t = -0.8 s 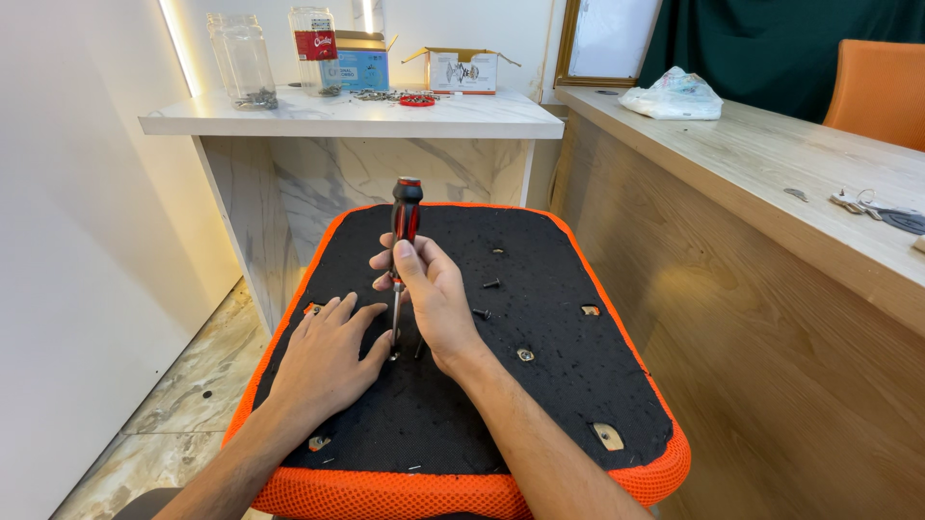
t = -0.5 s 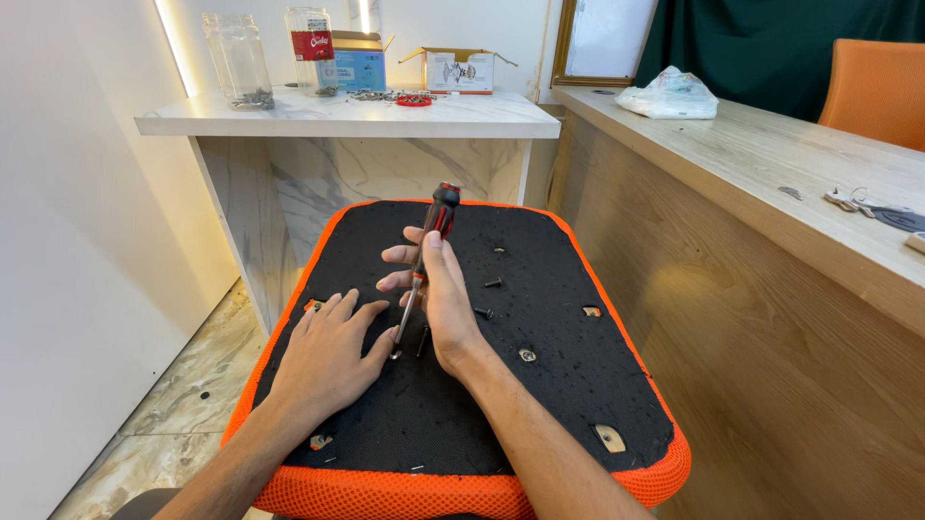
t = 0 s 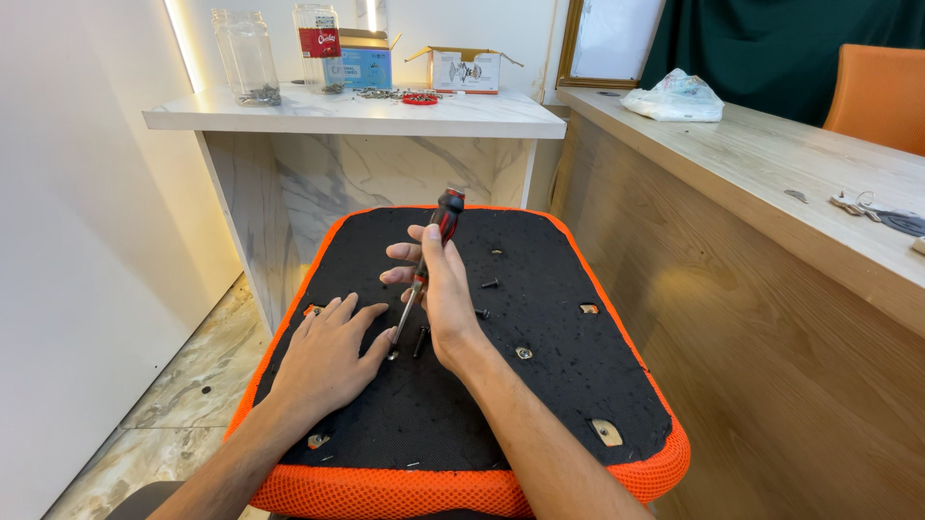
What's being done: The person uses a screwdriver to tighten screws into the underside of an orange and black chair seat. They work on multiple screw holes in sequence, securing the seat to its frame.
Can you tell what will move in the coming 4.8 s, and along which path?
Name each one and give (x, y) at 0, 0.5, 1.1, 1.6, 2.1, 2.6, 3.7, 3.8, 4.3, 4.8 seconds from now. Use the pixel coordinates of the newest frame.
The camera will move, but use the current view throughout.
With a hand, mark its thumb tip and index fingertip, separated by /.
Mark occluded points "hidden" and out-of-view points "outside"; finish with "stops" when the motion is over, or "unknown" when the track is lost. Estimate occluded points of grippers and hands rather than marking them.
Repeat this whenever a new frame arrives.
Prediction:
red and black screwdriver: (432, 250) (432, 249) (420, 248) (423, 248) (423, 248) (431, 252) (425, 251) (414, 247) (416, 248) (427, 254)
right hand: (433, 235)/(409, 234) (421, 234)/(408, 235) (428, 238)/(397, 237) (431, 237)/(400, 237) (420, 243)/(395, 242) (425, 239)/(405, 239) (426, 242)/(399, 245) (422, 243)/(392, 244) (427, 242)/(399, 240) (432, 244)/(409, 241)

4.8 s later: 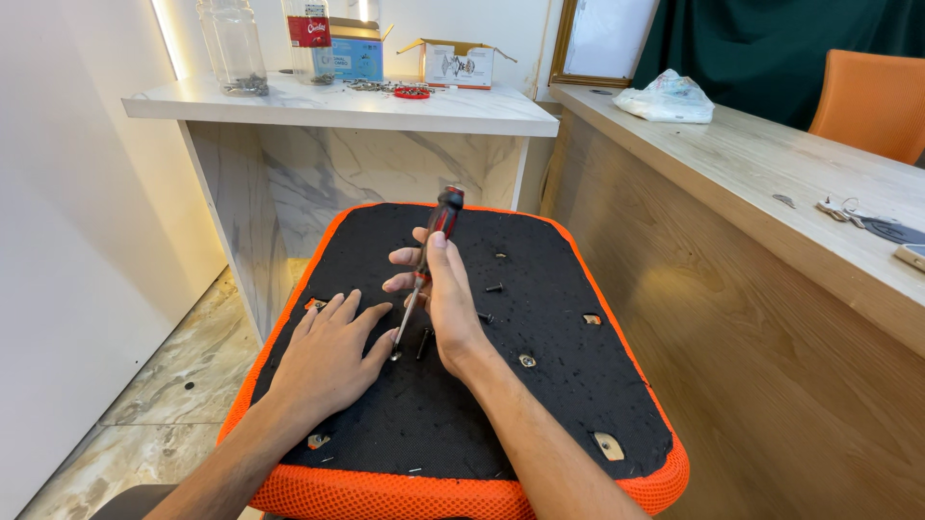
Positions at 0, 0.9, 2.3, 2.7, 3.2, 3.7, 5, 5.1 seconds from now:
red and black screwdriver: (432, 250) (438, 246) (432, 245) (419, 239) (412, 239) (416, 239) (429, 243) (420, 239)
right hand: (438, 241)/(414, 236) (433, 237)/(411, 238) (420, 237)/(409, 242) (421, 235)/(405, 238) (413, 239)/(402, 239) (420, 236)/(402, 237) (450, 231)/(408, 231) (437, 233)/(399, 232)

